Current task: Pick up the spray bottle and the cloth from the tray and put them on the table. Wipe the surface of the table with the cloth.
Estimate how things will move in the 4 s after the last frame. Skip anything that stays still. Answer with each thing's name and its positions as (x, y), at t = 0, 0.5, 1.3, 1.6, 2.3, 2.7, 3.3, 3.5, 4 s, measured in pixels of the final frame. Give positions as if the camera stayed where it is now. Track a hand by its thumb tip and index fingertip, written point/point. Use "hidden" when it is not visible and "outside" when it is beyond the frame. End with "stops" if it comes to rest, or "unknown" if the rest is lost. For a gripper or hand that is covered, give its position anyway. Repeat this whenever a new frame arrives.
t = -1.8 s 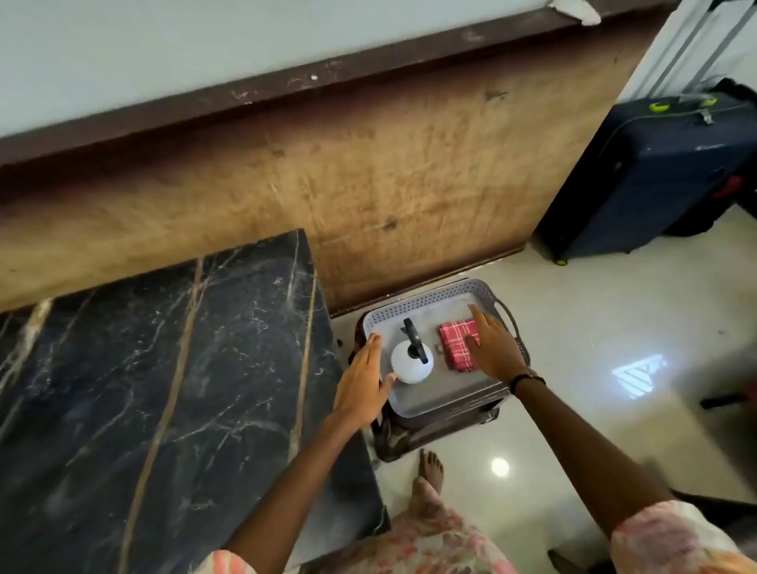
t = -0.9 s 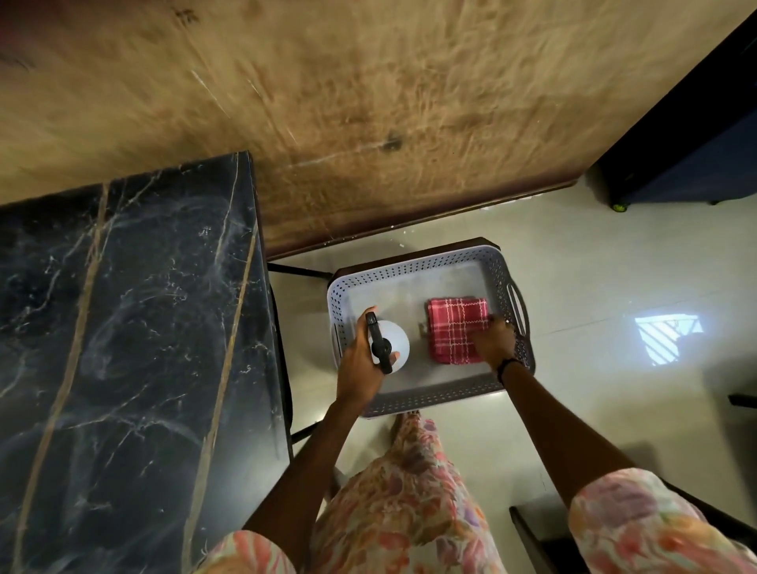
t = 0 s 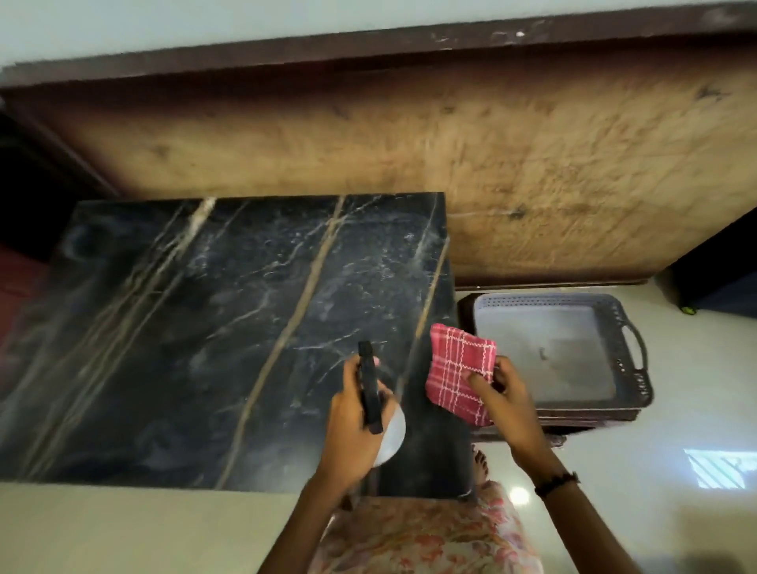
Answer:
white spray bottle with black trigger: (377, 417) (170, 533) (164, 516) (162, 498) (152, 496) (148, 508) (154, 479) (152, 479) (149, 498)
red checked cloth: (460, 374) (244, 426) (239, 406) stops
left hand: (391, 393)/(380, 365) (178, 485)/(181, 460) (218, 453)/(212, 458) (219, 437)/(214, 437) (221, 438)/(206, 436) (223, 455)/(210, 447) (223, 418)/(208, 426) (225, 425)/(213, 423) (220, 428)/(209, 437)
right hand: (470, 374)/(474, 358) (241, 424)/(244, 414) (265, 442)/(261, 429) (258, 437)/(254, 424) (264, 429)/(261, 420) (266, 429)/(260, 421) (270, 436)/(264, 426) (271, 433)/(265, 423) (261, 407)/(272, 396)

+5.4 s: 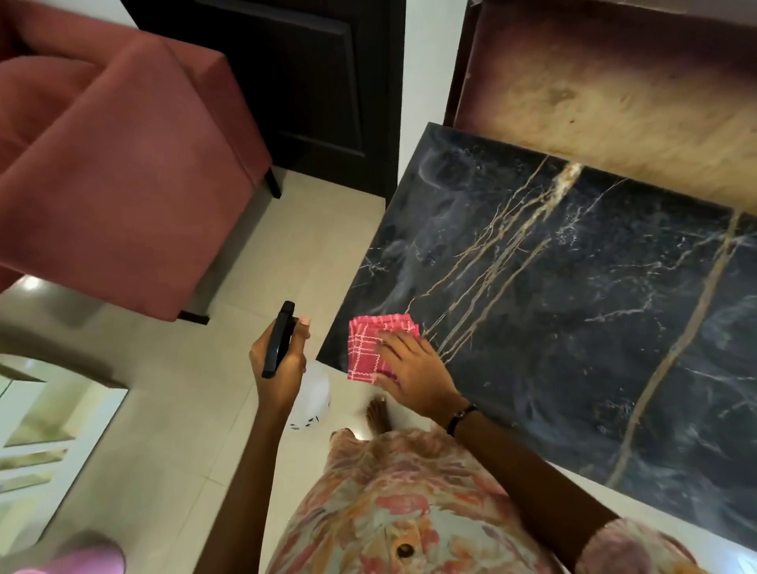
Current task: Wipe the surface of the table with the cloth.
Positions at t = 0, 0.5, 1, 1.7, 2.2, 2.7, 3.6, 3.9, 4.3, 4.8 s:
white spray bottle with black trigger: (298, 381) (294, 382) (292, 376) (312, 344) (340, 305) (362, 280) (402, 240) (404, 254) (400, 225) (405, 200)
red checked cloth: (382, 347) (367, 319) (383, 317) (396, 296) (429, 300) (413, 293) (435, 201) (429, 230) (435, 171) (457, 148)
left hand: (303, 321)/(307, 335) (307, 327)/(310, 337) (309, 320)/(312, 330) (331, 292)/(330, 305) (359, 258)/(358, 269) (379, 237)/(380, 249) (421, 213)/(420, 210) (420, 235)/(416, 227) (410, 202)/(417, 197) (420, 181)/(427, 172)
right hand: (374, 378)/(379, 356) (348, 347)/(350, 322) (372, 343)/(370, 317) (380, 322)/(382, 299) (418, 322)/(411, 298) (406, 313)/(395, 292) (418, 215)/(418, 201) (421, 249)/(411, 230) (417, 182)/(418, 171) (439, 158)/(442, 144)

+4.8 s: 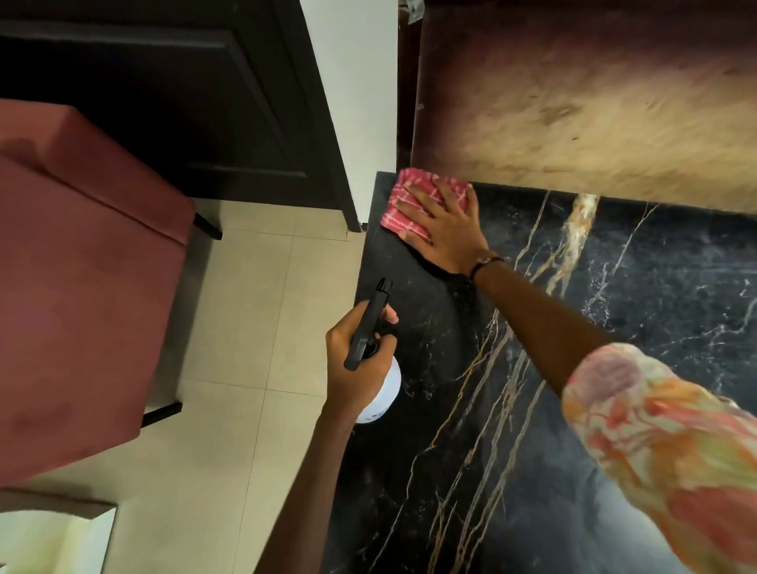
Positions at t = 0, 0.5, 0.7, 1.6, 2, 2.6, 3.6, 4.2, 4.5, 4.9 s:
white spray bottle with black trigger: (375, 372) (368, 368) (365, 373) (410, 371) (450, 387) (489, 407) (490, 487) (486, 544) outside outside
red checked cloth: (423, 206) (435, 205) (393, 196) (477, 258) (540, 206) (585, 212) (606, 327) (567, 357) (524, 321) (566, 387)
left hand: (389, 329)/(396, 316) (386, 325)/(393, 312) (382, 331)/(391, 318) (443, 336)/(449, 326) (482, 341)/(489, 331) (509, 354)/(534, 348) (510, 416)/(531, 415) (499, 469)/(522, 469) (497, 495)/(520, 501) (497, 517)/(519, 521)
right hand: (405, 235)/(403, 204) (414, 231)/(414, 203) (371, 221)/(372, 193) (465, 289)/(452, 260) (515, 224)/(511, 196) (561, 237)/(554, 208) (596, 361)/(573, 325) (561, 397)/(536, 361) (499, 352)/(491, 315) (560, 428)/(533, 385)

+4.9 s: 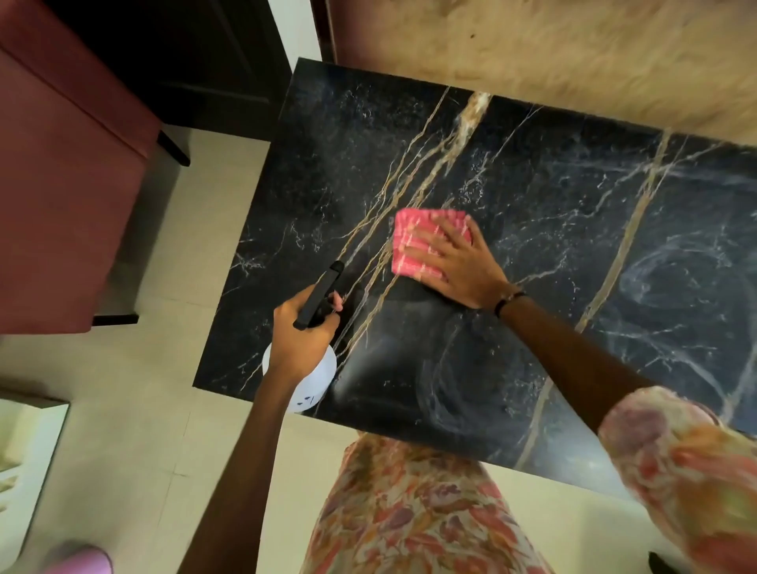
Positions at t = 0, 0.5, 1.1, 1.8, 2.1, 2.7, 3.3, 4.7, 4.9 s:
white spray bottle with black trigger: (303, 357) (292, 395) (285, 427) (267, 479) (256, 492) (270, 503) (342, 478) (440, 453) (431, 445)
red checked cloth: (429, 244) (378, 303) (381, 336) (391, 391) (355, 336) (423, 363) (489, 386) (503, 392) (533, 425)
left hand: (334, 311)/(342, 303) (329, 345)/(334, 342) (323, 382)/(331, 378) (313, 423)/(317, 422) (295, 439)/(301, 438) (313, 456)/(321, 453) (386, 439)/(399, 436) (471, 405)/(488, 405) (461, 395)/(481, 396)
right hand: (417, 274)/(408, 248) (374, 339)/(360, 310) (371, 373)/(361, 341) (383, 431)/(371, 397) (330, 370)/(327, 338) (401, 398)/(400, 363) (468, 419)/(465, 382) (492, 431)/(476, 397) (535, 464)/(513, 435)

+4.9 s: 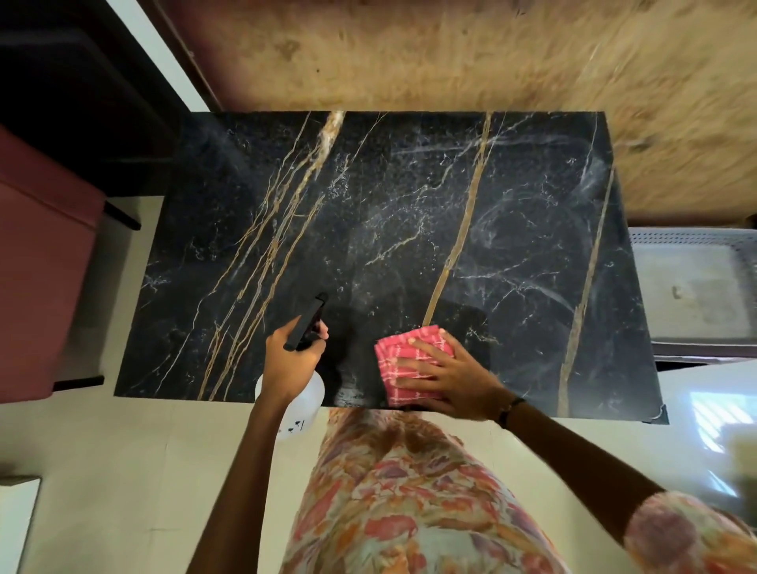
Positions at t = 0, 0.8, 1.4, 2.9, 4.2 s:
white spray bottle with black trigger: (293, 383) (288, 314) (292, 276) (295, 208) (352, 203)
red checked cloth: (413, 366) (427, 277) (424, 249) (392, 121) (467, 118)
left hand: (321, 340)/(329, 334) (321, 281)/(330, 274) (326, 248)/(335, 236) (328, 180)/(332, 170) (382, 183)/(391, 171)
right hand: (418, 398)/(399, 379) (422, 303)/(408, 279) (421, 274)/(408, 254) (373, 136)/(375, 123) (447, 132)/(447, 119)

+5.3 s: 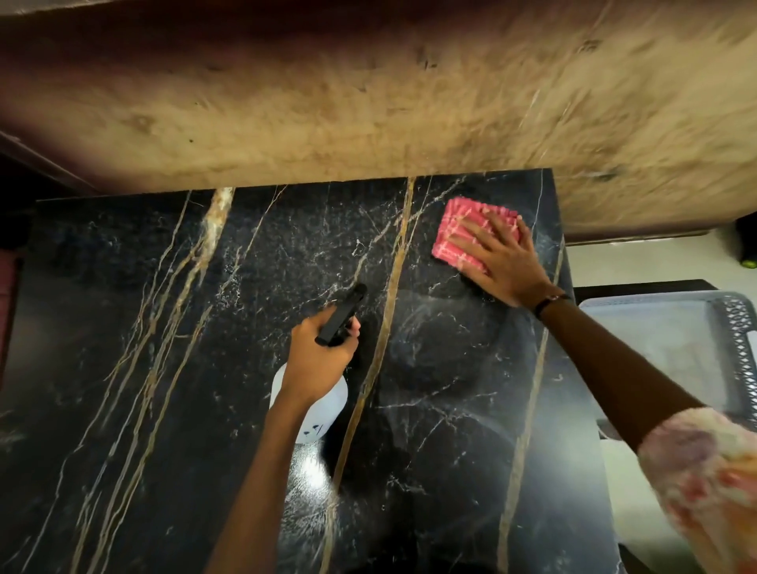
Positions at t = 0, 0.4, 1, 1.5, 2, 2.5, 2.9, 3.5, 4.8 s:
white spray bottle with black trigger: (313, 382) (318, 414) (321, 466) (322, 507) (331, 562) outside outside outside (466, 454)
red checked cloth: (475, 234) (391, 301) (382, 335) (410, 324) (463, 366) (474, 458) (397, 511) (400, 542) (540, 390)
left hand: (353, 333)/(362, 328) (355, 360)/(365, 357) (359, 403)/(368, 405) (357, 440)/(365, 441) (367, 489)/(376, 490) (359, 529)/(365, 527) (346, 563)/(346, 572) outside (503, 388)/(497, 400)
right hand: (459, 264)/(453, 235) (384, 337)/(369, 310) (375, 370)/(362, 342) (394, 357)/(383, 326) (451, 402)/(438, 368) (469, 496)/(449, 457) (394, 560)/(376, 520) outside/(378, 547) (541, 426)/(515, 396)

